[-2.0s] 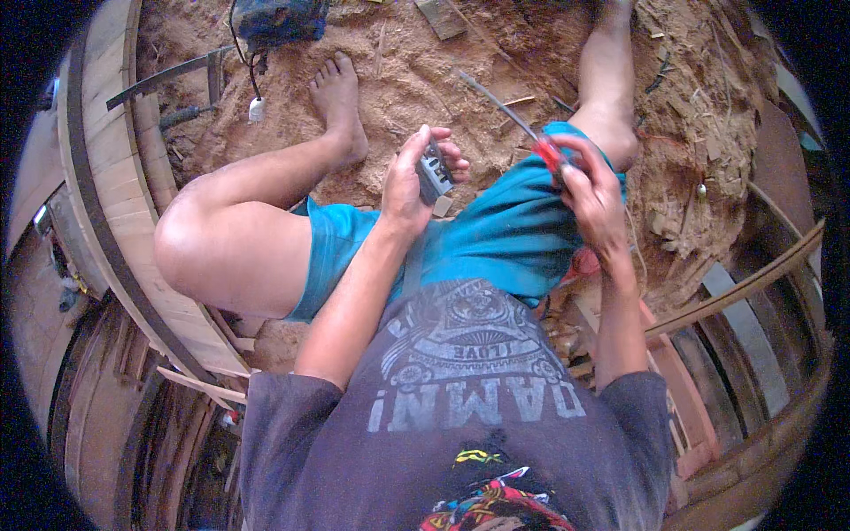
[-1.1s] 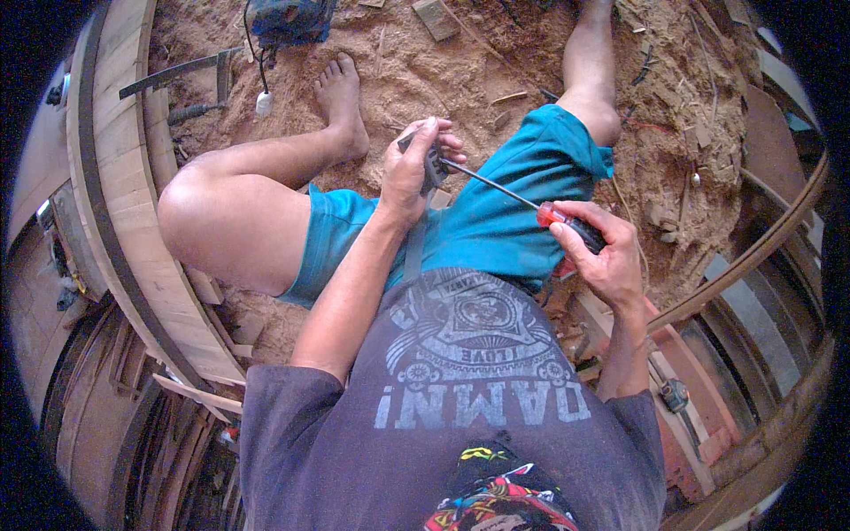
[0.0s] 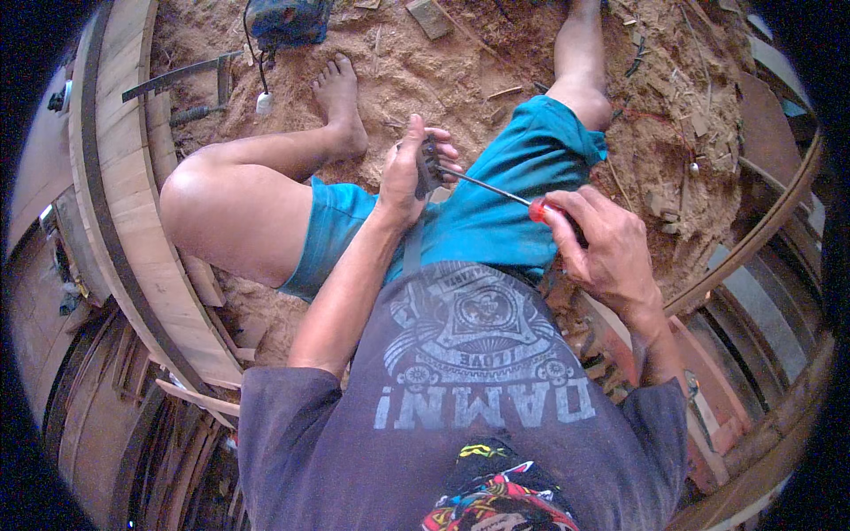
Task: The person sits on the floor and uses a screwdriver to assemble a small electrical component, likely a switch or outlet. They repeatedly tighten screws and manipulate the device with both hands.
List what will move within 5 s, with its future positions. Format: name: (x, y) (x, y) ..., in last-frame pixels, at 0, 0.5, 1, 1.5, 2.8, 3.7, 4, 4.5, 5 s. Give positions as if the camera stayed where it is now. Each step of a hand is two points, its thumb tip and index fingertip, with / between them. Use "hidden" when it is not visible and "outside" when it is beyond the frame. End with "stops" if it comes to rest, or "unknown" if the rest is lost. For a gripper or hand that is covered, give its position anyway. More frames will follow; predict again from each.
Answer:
red and black screwdriver: (537, 210) (544, 208) (489, 157) (510, 145) (514, 174) (568, 183) (525, 144) (504, 132) (473, 159)
slotted metal plate: (433, 163) (434, 170) (446, 171) (469, 150) (480, 190) (453, 156) (476, 173) (474, 167) (456, 182)
dark flat rectangular block: (421, 173) (412, 143) (428, 166) (437, 166) (449, 193) (428, 171) (446, 179) (437, 185) (436, 172)
left hand: (413, 117)/(445, 137) (424, 122)/(448, 135) (438, 130)/(465, 138) (469, 169)/(468, 159) (473, 208)/(471, 193) (460, 175)/(453, 162) (476, 191)/(470, 175) (434, 142)/(446, 148) (453, 167)/(454, 153)
right hand: (550, 227)/(552, 200) (542, 218)/(554, 194) (458, 188)/(467, 167) (475, 177)/(484, 173) (489, 213)/(497, 199) (564, 205)/(578, 172) (502, 172)/(512, 155) (480, 161)/(489, 145) (460, 193)/(476, 158)

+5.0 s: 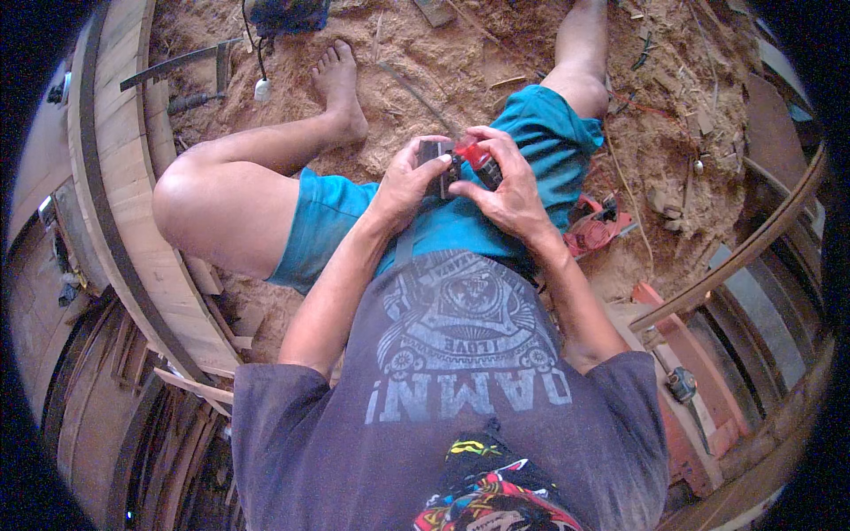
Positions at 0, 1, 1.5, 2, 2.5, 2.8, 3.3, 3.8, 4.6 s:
red and black screwdriver: (467, 149) (546, 201) (537, 213) (534, 213) (534, 201) (523, 209) (530, 209) (532, 197) (461, 127)
slotted metal plate: (450, 173) (432, 172) (428, 166) (429, 165) (428, 164) (426, 168) (432, 173) (426, 179) (432, 164)
dark flat rectangular block: (430, 162) (416, 179) (415, 174) (417, 175) (417, 177) (417, 179) (423, 184) (416, 188) (415, 178)
left hand: (448, 157)/(450, 142) (407, 122)/(451, 151) (410, 120)/(445, 149) (415, 120)/(446, 151) (418, 123)/(444, 150) (420, 127)/(442, 153) (428, 133)/(446, 160) (427, 136)/(444, 152) (415, 130)/(443, 135)
right hand: (454, 183)/(471, 148) (544, 220)/(553, 185) (544, 232)/(547, 203) (542, 231)/(545, 203) (561, 221)/(554, 195) (536, 229)/(535, 202) (541, 220)/(548, 197) (541, 219)/(548, 192) (435, 151)/(445, 141)

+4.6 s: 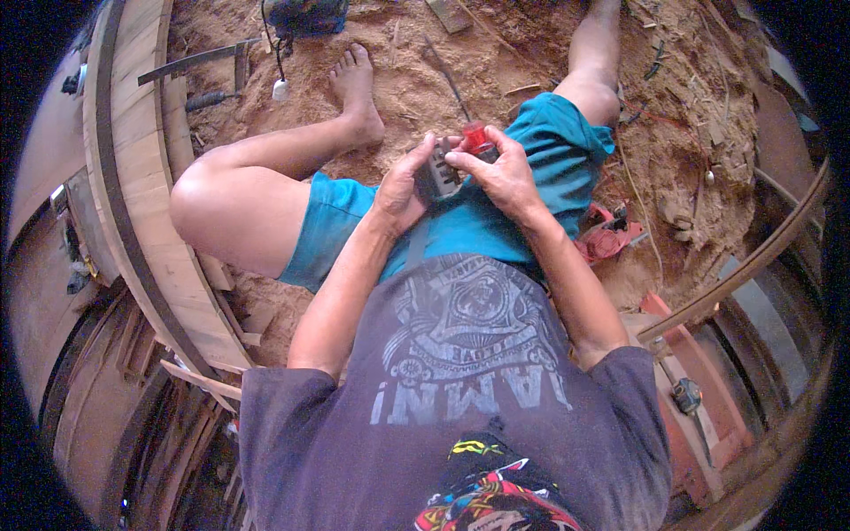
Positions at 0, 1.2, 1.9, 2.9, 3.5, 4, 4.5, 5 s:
red and black screwdriver: (474, 133) (491, 89) stops
slotted metal plate: (445, 169) (475, 135) (463, 146) (503, 138) (498, 140) (502, 141) (500, 141) (490, 145)
dark flat rectangular block: (428, 182) (421, 147) (430, 139) (474, 136) (472, 136) (477, 140) (477, 141) (457, 133)
left hand: (429, 134)/(457, 140) (446, 146)/(446, 123) (457, 144)/(451, 137) (499, 140)/(485, 121) (498, 142)/(483, 125) (498, 144)/(486, 129) (497, 147)/(485, 134) (482, 138)/(481, 132)
right hand: (448, 155)/(459, 146) (481, 148)/(486, 125) (531, 133)/(548, 106) (510, 141)/(511, 132) (506, 144)/(509, 139) (509, 133)/(511, 130) (507, 130)/(505, 128) (529, 137)/(516, 107)

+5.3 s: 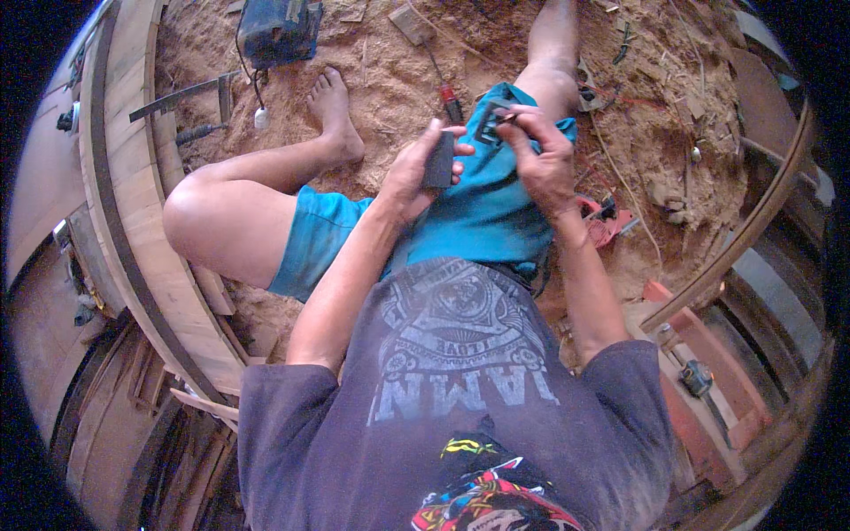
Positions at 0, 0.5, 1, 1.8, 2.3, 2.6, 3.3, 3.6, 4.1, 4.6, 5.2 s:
slotted metal plate: (494, 122) (447, 114) (495, 72) (439, 128) (474, 88) (463, 107) (442, 152) (448, 154) (451, 157) (446, 163) (447, 166)
dark flat rectangular block: (438, 159) (453, 156) (466, 159) (409, 129) (395, 135) (405, 130) (427, 156) (431, 141) (433, 156) stops
left hand: (431, 121)/(462, 134) (433, 114)/(475, 117) (449, 119)/(476, 135) (431, 125)/(413, 101) (360, 102)/(400, 97) (369, 97)/(427, 99) (412, 114)/(458, 121) (444, 149)/(443, 141) (448, 170)/(436, 153) (443, 159)/(436, 145) (448, 165)/(442, 151)
right hand: (505, 132)/(498, 117) (474, 110)/(466, 100) (505, 78)/(495, 86) (436, 155)/(442, 88) (465, 130)/(492, 38) (452, 153)/(466, 70) (443, 180)/(437, 113) (447, 183)/(442, 120) (443, 191)/(450, 138) (449, 190)/(440, 126) (450, 193)/(440, 129)

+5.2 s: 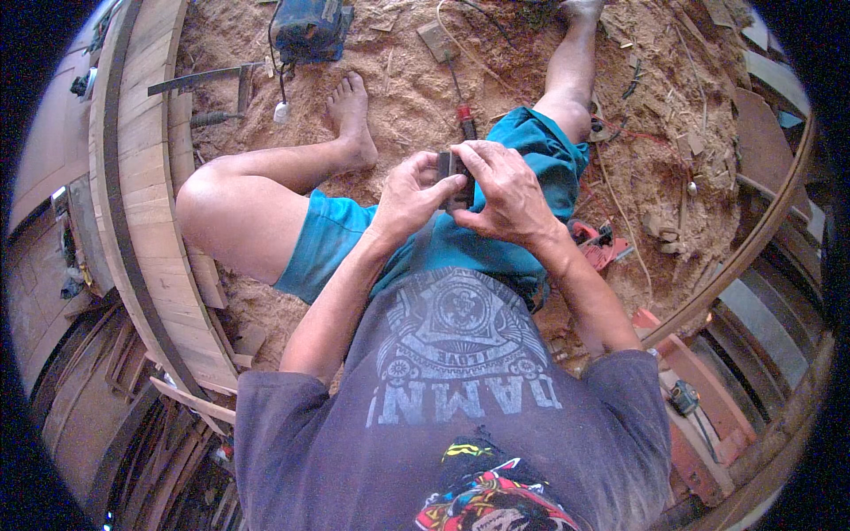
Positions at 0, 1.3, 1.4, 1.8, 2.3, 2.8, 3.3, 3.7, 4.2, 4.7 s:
slotted metal plate: (458, 181) (423, 145) (423, 145) (437, 162) (456, 184) (455, 188) (456, 190) (456, 190) (457, 194) (464, 191)
dark flat rectangular block: (444, 166) (413, 157) (412, 157) (417, 154) (439, 170) (440, 172) (440, 174) (441, 174) (443, 179) (448, 190)
left hand: (460, 179)/(454, 166) (421, 141)/(407, 132) (420, 141)/(405, 133) (435, 157)/(424, 146) (455, 182)/(446, 164) (456, 186)/(449, 168) (456, 189)/(450, 171) (457, 190)/(451, 171) (458, 194)/(450, 175) (458, 204)/(447, 184)
right hand: (458, 206)/(457, 144) (448, 184)/(440, 171) (450, 182)/(439, 171) (451, 196)/(461, 167) (459, 210)/(456, 149) (459, 212)/(459, 156) unknown

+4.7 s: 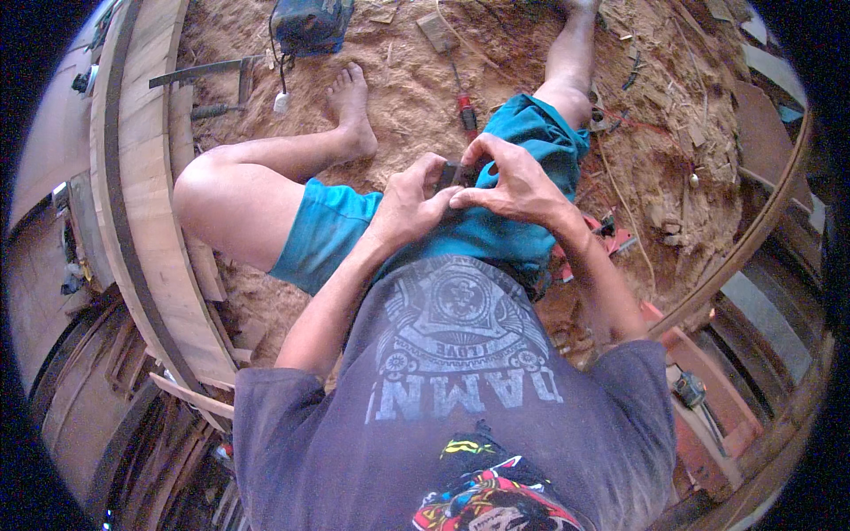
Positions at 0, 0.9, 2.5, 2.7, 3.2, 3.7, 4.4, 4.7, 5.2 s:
slotted metal plate: (464, 177) (426, 138) (456, 182) (457, 182) (458, 193) (449, 174) (439, 163) (440, 167) (445, 156)
dark flat rectangular block: (448, 177) (418, 155) (441, 174) (443, 174) (446, 180) (433, 162) (419, 152) stops
left hand: (457, 190)/(447, 170) (419, 131)/(410, 126) (454, 188)/(448, 167) (456, 192)/(451, 169) (457, 196)/(451, 174) (438, 173)/(441, 154) (430, 158)/(433, 143) (431, 162)/(432, 146) (384, 114)/(437, 129)
right hand: (454, 197)/(470, 155) (459, 173)/(448, 165) (479, 157)/(467, 149) (478, 159)/(463, 156) (487, 160)/(475, 160) (461, 214)/(470, 123) (449, 204)/(470, 111) (450, 208)/(475, 115) (453, 204)/(488, 104)

